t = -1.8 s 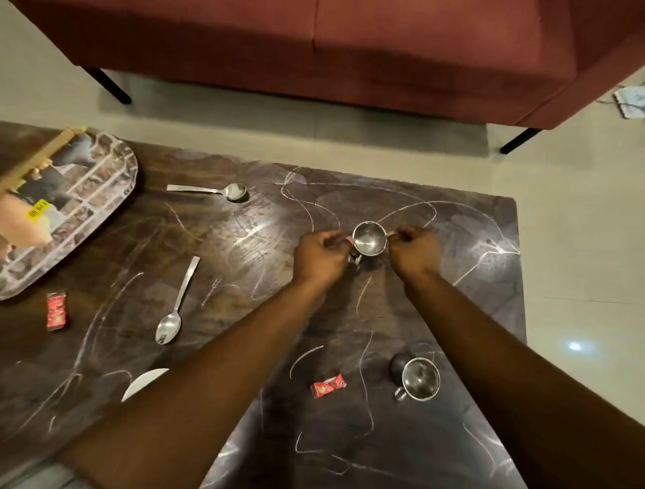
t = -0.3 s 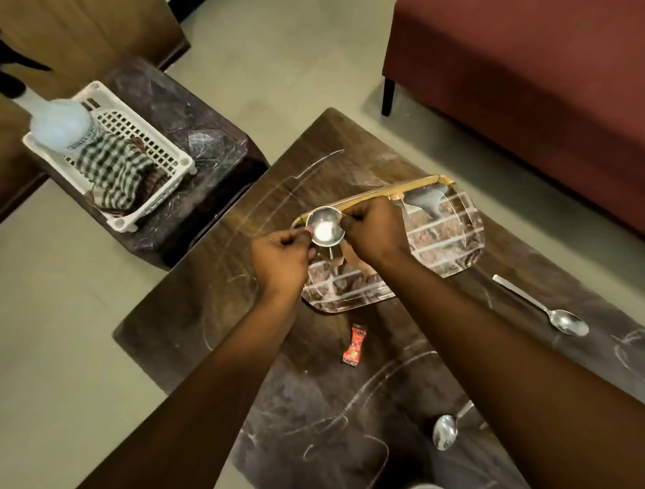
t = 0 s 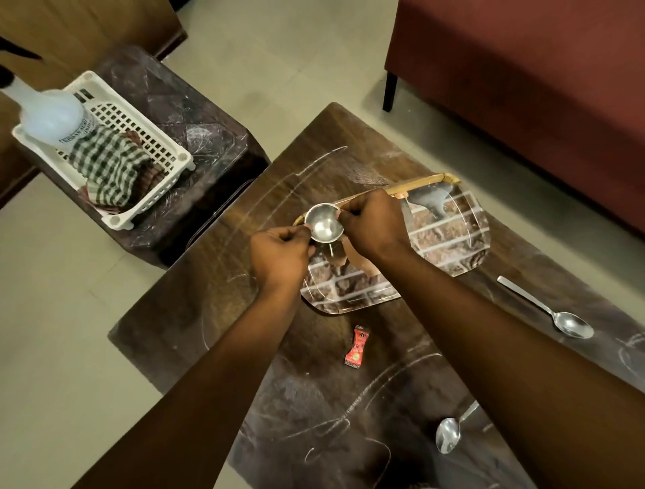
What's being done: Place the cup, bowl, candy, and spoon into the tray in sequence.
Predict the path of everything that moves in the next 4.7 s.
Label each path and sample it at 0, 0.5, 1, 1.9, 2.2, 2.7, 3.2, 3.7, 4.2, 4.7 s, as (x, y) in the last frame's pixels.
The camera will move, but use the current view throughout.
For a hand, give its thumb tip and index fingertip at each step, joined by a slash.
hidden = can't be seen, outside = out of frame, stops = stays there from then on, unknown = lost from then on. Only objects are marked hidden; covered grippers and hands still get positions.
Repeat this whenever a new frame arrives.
small steel cup: outside outside outside outside outside (478, 293) (382, 213) (370, 210) stops
left hand: (306, 230)/(314, 234) (297, 225)/(293, 225) outside outside outside (463, 291)/(450, 277) (401, 235)/(374, 209) (385, 232)/(363, 206) (407, 339)/(404, 306) outside/(405, 487)
right hand: (346, 215)/(340, 224) (361, 212)/(368, 206) outside outside outside (498, 286)/(484, 291) (405, 206)/(399, 217) (390, 202)/(384, 210) (442, 281)/(441, 284) outside

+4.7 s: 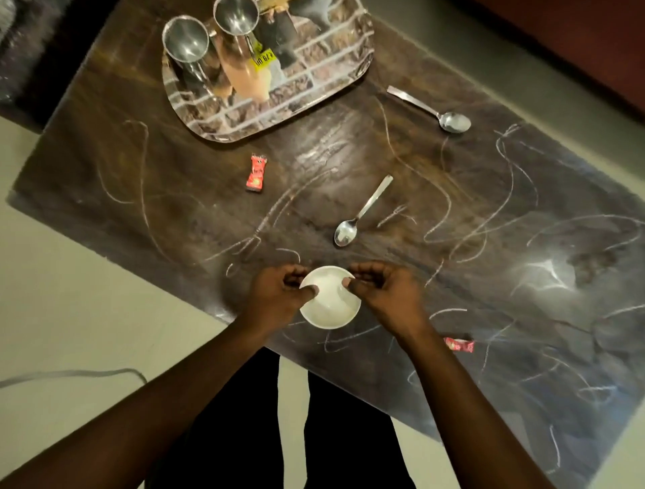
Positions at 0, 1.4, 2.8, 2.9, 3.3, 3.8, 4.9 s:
white bowl: (330, 297) (250, 93) stops
red wrapped candy: (256, 172) (256, 172) (256, 172) (257, 172) (258, 174) (303, 114) (289, 23)
left hand: (319, 291)/(310, 275) (216, 91)/(217, 93) (287, 201)/(284, 204) (257, 183)/(252, 182) (249, 176)/(255, 163) (298, 123)/(292, 104) (318, 59)/(317, 45)
right hand: (347, 285)/(349, 271) (276, 82)/(276, 80) (339, 205)/(340, 203) (314, 191)/(314, 188) (266, 171)/(262, 163) (308, 109)/(309, 99) (302, 10)/(304, 12)

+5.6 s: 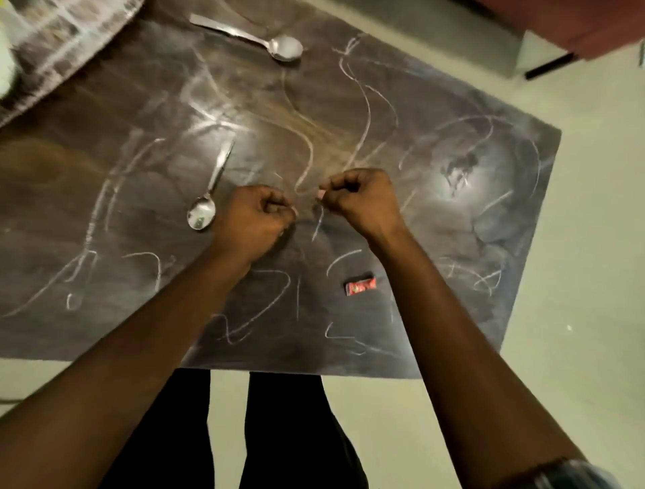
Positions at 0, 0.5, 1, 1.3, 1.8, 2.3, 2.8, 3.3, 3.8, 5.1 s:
red wrapped candy: (360, 285) (371, 290) (368, 277) (352, 248) (155, 29) outside outside outside stops
steel spoon: (212, 187) (212, 187) (212, 187) (212, 187) (212, 187) (212, 187) (212, 187) (212, 187) (210, 182) outside
left hand: (302, 220)/(303, 213) (361, 294)/(364, 288) (354, 276)/(360, 282) (342, 247)/(350, 256) (160, 50)/(162, 36) outside outside (139, 23)/(143, 14) (211, 146)/(215, 124) outside
right hand: (325, 204)/(326, 200) (376, 290)/(380, 286) (361, 283)/(365, 275) (352, 252)/(350, 245) (177, 45)/(171, 34) outside outside outside (207, 220)/(214, 234) outside

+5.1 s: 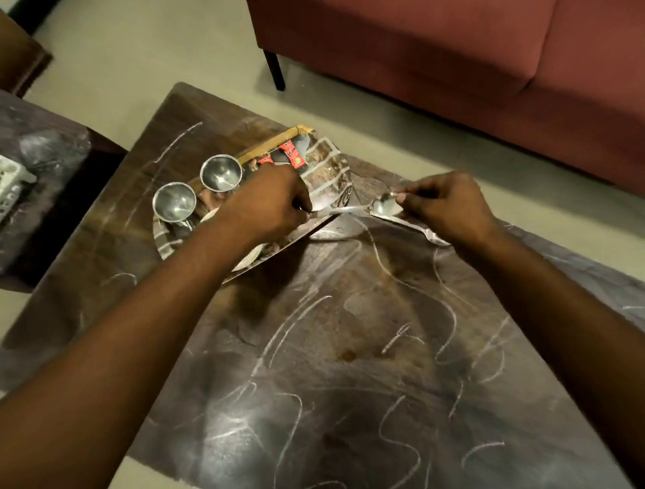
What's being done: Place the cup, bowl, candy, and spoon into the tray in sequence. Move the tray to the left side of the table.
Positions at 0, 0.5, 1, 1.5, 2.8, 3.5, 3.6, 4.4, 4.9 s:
steel spoon: (355, 210) (310, 186) (304, 187) (304, 184) (297, 184) stops
steel spoon: (413, 227) (413, 227) (413, 227) (413, 227) (391, 203) (313, 201) (313, 202) (305, 205) (305, 205)
left hand: (302, 214)/(308, 209) (285, 193)/(289, 178) (278, 187)/(279, 179) (289, 186)/(289, 179) (374, 206)/(368, 213) (292, 202)/(291, 204) (293, 205)/(290, 206) (151, 185)/(146, 173) (161, 255)/(161, 248)
right hand: (401, 200)/(398, 197) (338, 163)/(337, 161) (325, 165)/(328, 160) (353, 151)/(360, 148) (435, 196)/(435, 197) (340, 181)/(344, 179) (341, 184)/(345, 182) (348, 148)/(351, 153) (339, 159)/(335, 154)

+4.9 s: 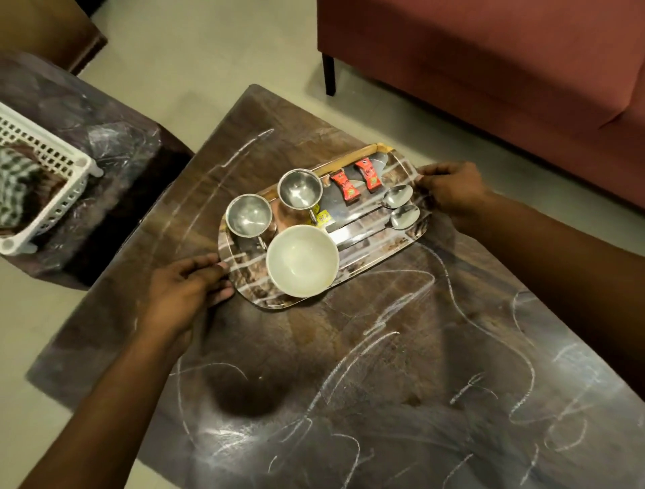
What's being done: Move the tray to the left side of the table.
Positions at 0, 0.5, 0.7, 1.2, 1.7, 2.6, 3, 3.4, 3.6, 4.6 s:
patterned serving tray: (324, 225) (299, 224) (259, 227) (189, 239) (203, 239) (178, 247) stops
green checkered cloth: (14, 187) (14, 187) (14, 187) (14, 187) (14, 187) (14, 187) (14, 187) (14, 187) (14, 187) outside
left hand: (224, 268)/(223, 259) (206, 283)/(205, 272) (168, 302)/(166, 290) (115, 334)/(116, 318) (132, 333)/(133, 320) unknown
right hand: (418, 183)/(417, 178) (395, 168)/(390, 161) (349, 154)/(343, 151) (264, 154)/(254, 154) (269, 149)/(265, 155) unknown

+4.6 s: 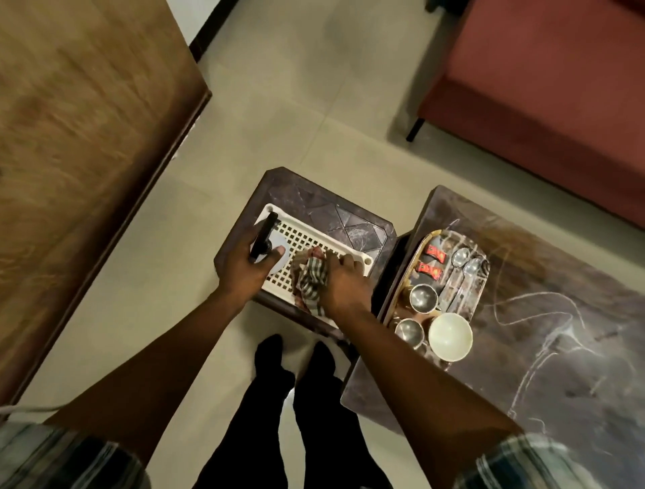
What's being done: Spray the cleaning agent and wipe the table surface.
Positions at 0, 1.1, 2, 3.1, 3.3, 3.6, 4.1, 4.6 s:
white spray bottle with black trigger: (271, 250) outside outside outside outside outside outside outside
green checkered cloth: (313, 279) outside outside outside outside outside outside outside
left hand: (280, 249)/(269, 233) outside outside outside outside outside outside outside
right hand: (323, 291)/(331, 263) outside outside outside outside outside outside outside

